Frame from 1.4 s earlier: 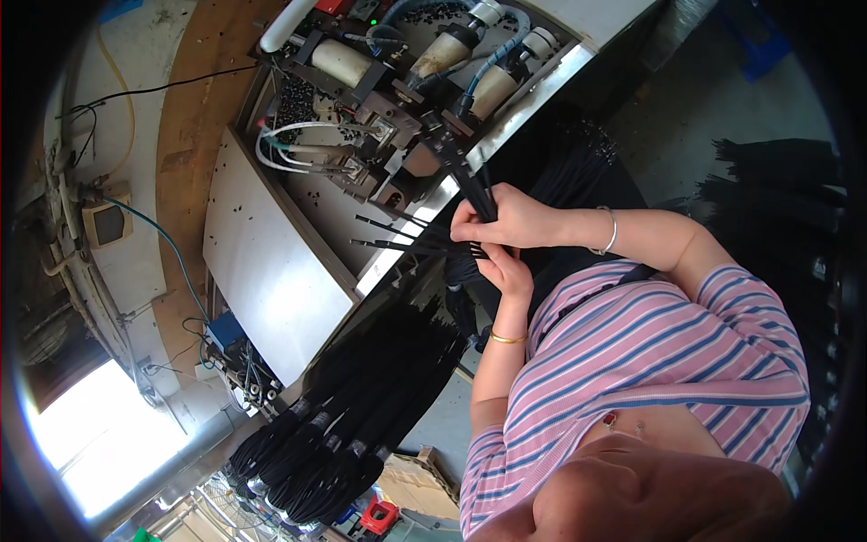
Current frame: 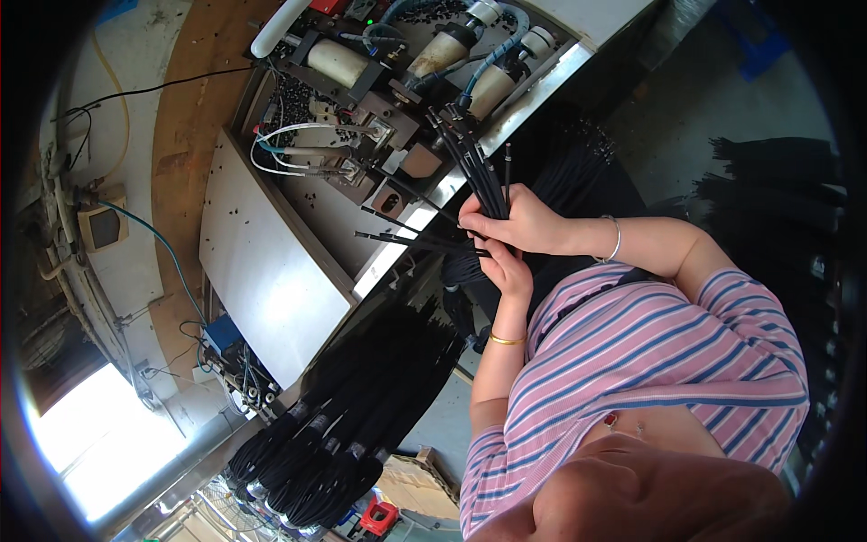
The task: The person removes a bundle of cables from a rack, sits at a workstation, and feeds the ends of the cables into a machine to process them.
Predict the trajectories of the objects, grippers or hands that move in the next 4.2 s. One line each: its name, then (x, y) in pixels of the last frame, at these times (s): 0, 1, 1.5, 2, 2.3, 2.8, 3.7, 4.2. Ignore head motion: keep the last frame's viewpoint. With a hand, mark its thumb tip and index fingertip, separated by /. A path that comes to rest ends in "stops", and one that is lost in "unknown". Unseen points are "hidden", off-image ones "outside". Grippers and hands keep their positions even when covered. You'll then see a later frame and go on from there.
bundle of black cables: (488, 194) (482, 195) (466, 187) (478, 191) (464, 187) (461, 193) (453, 184) (540, 183)
left hand: (482, 239)/(488, 215) (466, 240)/(489, 219) (462, 233)/(487, 219) (470, 236)/(495, 221) (459, 231)/(483, 217) (460, 230)/(484, 213) (455, 224)/(477, 213) (538, 230)/(504, 198)
right hand: (466, 224)/(465, 226) (458, 226)/(456, 221) (446, 210)/(450, 214) (455, 226)/(456, 224) (445, 215)/(449, 215) (445, 228)/(446, 223) (431, 210)/(435, 210) (526, 206)/(530, 203)

